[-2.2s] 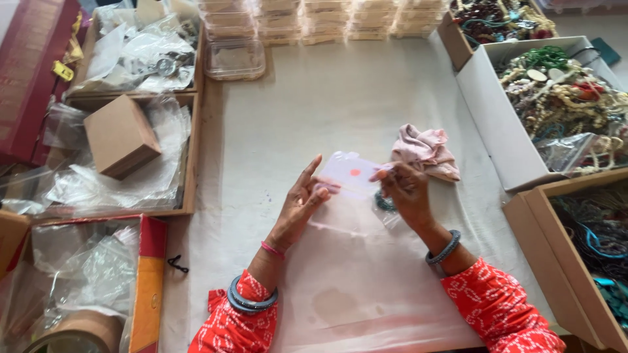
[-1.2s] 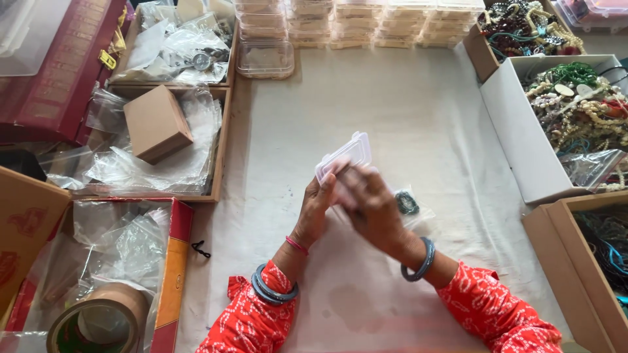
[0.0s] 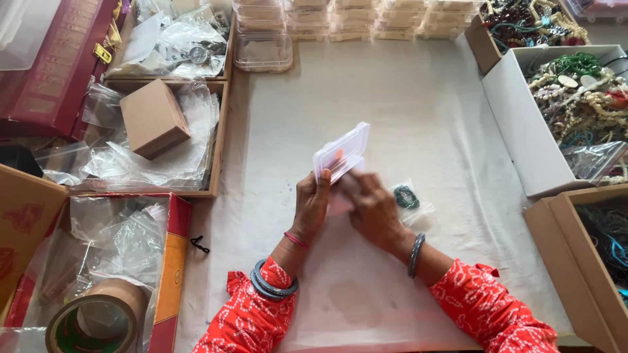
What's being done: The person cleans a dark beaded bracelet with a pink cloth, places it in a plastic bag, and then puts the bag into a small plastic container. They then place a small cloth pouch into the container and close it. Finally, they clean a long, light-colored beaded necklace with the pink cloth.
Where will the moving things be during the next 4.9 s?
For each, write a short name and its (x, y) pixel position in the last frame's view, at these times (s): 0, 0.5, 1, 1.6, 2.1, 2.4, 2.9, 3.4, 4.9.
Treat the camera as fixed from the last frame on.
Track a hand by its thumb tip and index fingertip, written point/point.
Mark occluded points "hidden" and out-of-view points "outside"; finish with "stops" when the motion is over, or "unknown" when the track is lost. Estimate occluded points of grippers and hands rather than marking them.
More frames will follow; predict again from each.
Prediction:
clear hinged plastic box with red dot: (341, 163) (353, 166) (345, 165) (340, 164) (343, 163) (343, 162) (344, 163) (347, 167) (340, 190)
pink cloth: (341, 197) (347, 196) (337, 211) (487, 175) stops
dark beaded bracelet in small plastic bag: (407, 199) (407, 199) (407, 199) (407, 199) (406, 183) (353, 181) (339, 187) (431, 195) (431, 195)
left hand: (326, 170)/(338, 154) (337, 175)/(342, 163) (332, 173)/(336, 159) (319, 164)/(300, 138) (320, 173)/(300, 137) (321, 173)/(303, 137) (318, 172)/(307, 138) (318, 174)/(314, 141) (338, 224)/(327, 183)
right hand: (354, 202)/(342, 173) (360, 196)/(347, 179) (340, 222)/(331, 202) (437, 187)/(442, 174) (413, 187)/(416, 174) (368, 176)/(366, 156) (356, 198)/(357, 190) (392, 160)/(392, 146) (371, 193)/(370, 164)

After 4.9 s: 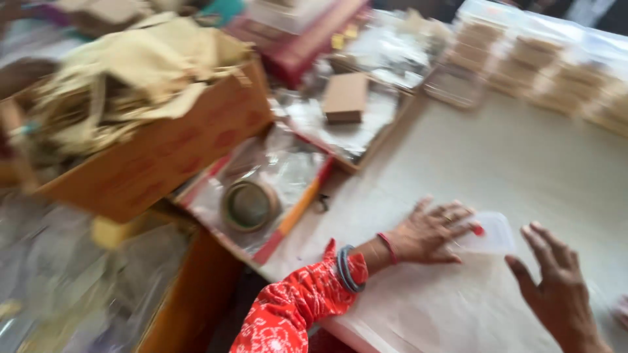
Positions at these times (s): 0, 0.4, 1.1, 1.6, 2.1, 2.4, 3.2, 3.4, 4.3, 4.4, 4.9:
clear hinged plastic box with red dot: (483, 233) (477, 235) (462, 222) (402, 215) stops
dark beaded bracelet in small plastic bag: (580, 310) (580, 310) (580, 310) (580, 310) (580, 310) (580, 310) (580, 310) (580, 310) (585, 298) (588, 298) (605, 268)
beige drawstring cloth pouch: hidden hidden (221, 12) (549, 238) (546, 257) (547, 234) (544, 250) (537, 241) (534, 240) stops
left hand: (456, 262)/(470, 221) (298, 108)/(300, 66) (217, 43)/(219, 43) (548, 231)/(538, 230) (543, 258)/(537, 260) (542, 235)/(539, 240) (544, 272)/(561, 228) (539, 263)/(552, 221) (539, 260)/(550, 216) (538, 258)/(550, 216) (535, 253)/(548, 210)
right hand: (511, 258)/(529, 231) (488, 259)/(506, 229) (472, 246)/(489, 222) (514, 281)/(515, 275) (588, 287)/(611, 273) (538, 251)/(554, 237) (586, 262)/(589, 258) (614, 295)/outside (599, 296)/(606, 297) (596, 298)/(608, 296) (617, 275)/(625, 275)

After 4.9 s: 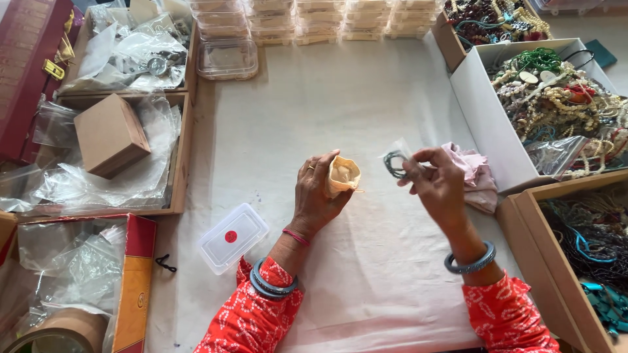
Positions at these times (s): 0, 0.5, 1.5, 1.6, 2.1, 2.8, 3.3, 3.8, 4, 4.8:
dark beaded bracelet in small plastic bag: (397, 164) (366, 184) (362, 188) (361, 189) (362, 192) (358, 201) (374, 200) hidden hidden hidden
beige drawstring cloth pouch: (342, 176) (349, 185) (350, 187) (348, 188) (334, 177) (352, 185) (363, 195) (345, 182) (344, 182) (351, 188)
left hand: (353, 186)/(338, 150) (360, 194)/(351, 154) (342, 195)/(347, 175) (337, 186)/(343, 180) (354, 175)/(346, 184) (350, 179)/(341, 188) (362, 179)/(350, 188) (372, 183)/(360, 190) (360, 172)/(353, 180) (351, 173)/(355, 173)
right hand: (403, 167)/(408, 163) (379, 191)/(369, 176) (368, 195)/(368, 183) (367, 195)/(367, 185) (365, 196)/(367, 184) (367, 201)/(366, 198) (384, 200)/(385, 198) (369, 193)/(370, 184) (360, 203)/(356, 187) (373, 186)/(376, 164)

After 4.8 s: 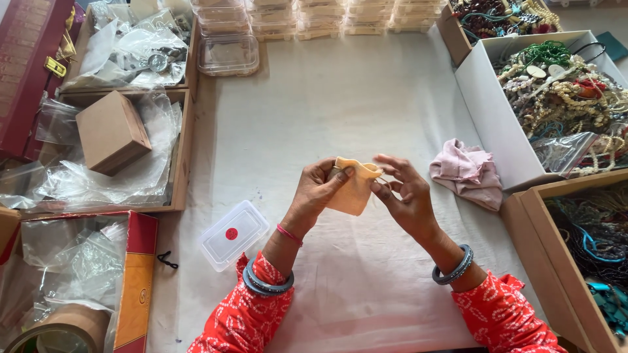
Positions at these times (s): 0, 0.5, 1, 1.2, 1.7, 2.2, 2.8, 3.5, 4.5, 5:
clear hinged plastic box with red dot: (234, 235) (234, 235) (234, 235) (234, 235) (234, 235) (241, 211) (339, 183) (331, 167) (325, 148) (334, 155)
beige drawstring cloth pouch: (352, 185) (362, 187) (362, 171) (356, 170) (361, 183) (380, 166) (380, 166) (380, 166) (349, 151) (333, 167)
left hand: (351, 170)/(355, 170) (356, 178)/(358, 169) (334, 166)/(336, 165) (329, 157)/(335, 159) (315, 186)/(306, 149) (251, 242)/(225, 189) (328, 189)/(327, 175) (305, 162)/(312, 152) (301, 131)/(316, 131) (318, 145)/(314, 126)
right hand: (373, 183)/(376, 161) (386, 173)/(384, 169) (396, 169)/(389, 159) (394, 169)/(388, 162) (378, 173)/(375, 171) (392, 161)/(400, 148) (359, 189)/(364, 152) (362, 185)/(369, 169) (364, 150)/(369, 132) (341, 165)/(352, 147)

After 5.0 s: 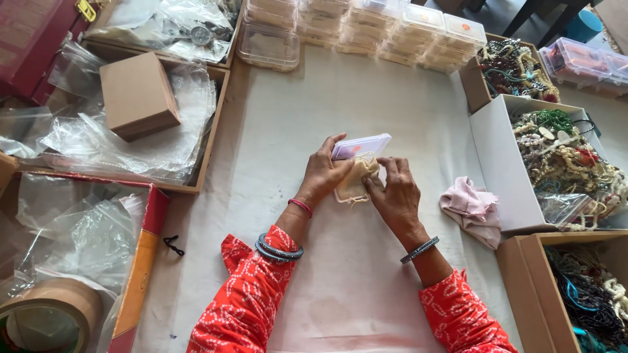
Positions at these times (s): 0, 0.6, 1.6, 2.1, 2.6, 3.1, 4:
clear hinged plastic box with red dot: (358, 167) (356, 165) (363, 172) (360, 179) (362, 180) (362, 179) (370, 180)
left hand: (348, 154)/(344, 135) (346, 161)/(341, 129) (348, 168)/(348, 126) (341, 164)/(347, 129) (339, 166)/(348, 133) (340, 168)/(352, 138) (345, 172)/(355, 143)
right hand: (366, 178)/(379, 162) (359, 191)/(359, 176) (373, 172)/(372, 166) (366, 188)/(363, 177) (365, 204)/(365, 195) (377, 170)/(382, 170) (394, 189)/(381, 187)

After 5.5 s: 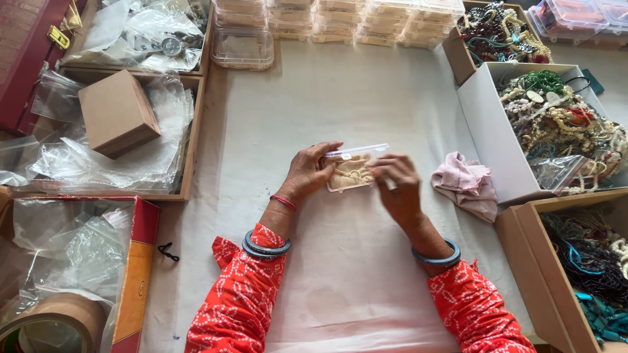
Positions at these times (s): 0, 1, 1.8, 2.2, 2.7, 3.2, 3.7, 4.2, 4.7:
clear hinged plastic box with red dot: (354, 167) (356, 163) (354, 162) (355, 153) (434, 0) outside outside hidden hidden
beige drawstring cloth pouch: (350, 173) (355, 165) (354, 164) (355, 155) (434, 3) outside outside hidden hidden
left hand: (335, 162)/(342, 142) (343, 187)/(331, 144) (342, 186)/(326, 141) (342, 180)/(326, 129) (332, 165)/(330, 139) (331, 165)/(330, 143) (329, 160)/(328, 141) (335, 172)/(336, 156) (333, 172)/(335, 157)
right hand: (372, 173)/(372, 167) (375, 169)/(379, 147) (373, 167)/(382, 146) (378, 159)/(380, 144) (455, 12)/(454, 11) outside (435, 26)/(436, 22) (410, 247)/(406, 231) (545, 279)/(546, 265)

